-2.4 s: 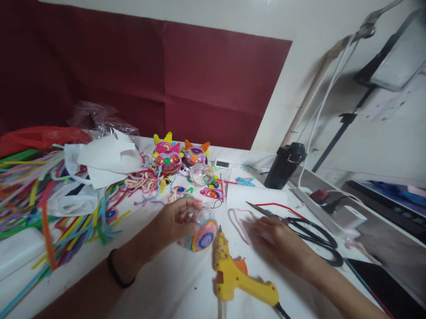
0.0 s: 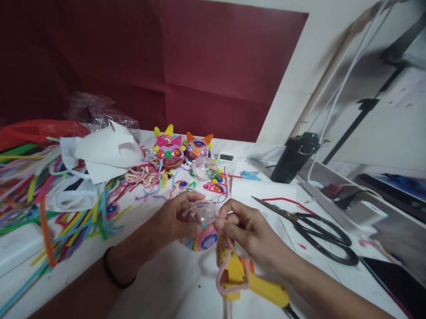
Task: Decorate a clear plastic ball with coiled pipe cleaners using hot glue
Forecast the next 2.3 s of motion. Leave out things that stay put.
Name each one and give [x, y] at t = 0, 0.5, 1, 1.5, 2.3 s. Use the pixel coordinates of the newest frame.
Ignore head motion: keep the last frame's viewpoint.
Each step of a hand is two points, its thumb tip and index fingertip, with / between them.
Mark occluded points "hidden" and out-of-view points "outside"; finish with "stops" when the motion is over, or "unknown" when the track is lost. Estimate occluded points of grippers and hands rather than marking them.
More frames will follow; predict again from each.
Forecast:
pale pink pipe cleaner: [221, 285] [218, 281] [214, 277] [210, 274] [209, 271]
left hand: [205, 230]/[202, 200] [204, 229]/[202, 201] [207, 229]/[204, 203] [207, 219]/[204, 204] [204, 207]/[200, 211]
right hand: [210, 222]/[221, 228] [212, 221]/[219, 229] [211, 223]/[219, 234] [212, 223]/[217, 235] [220, 230]/[219, 244]

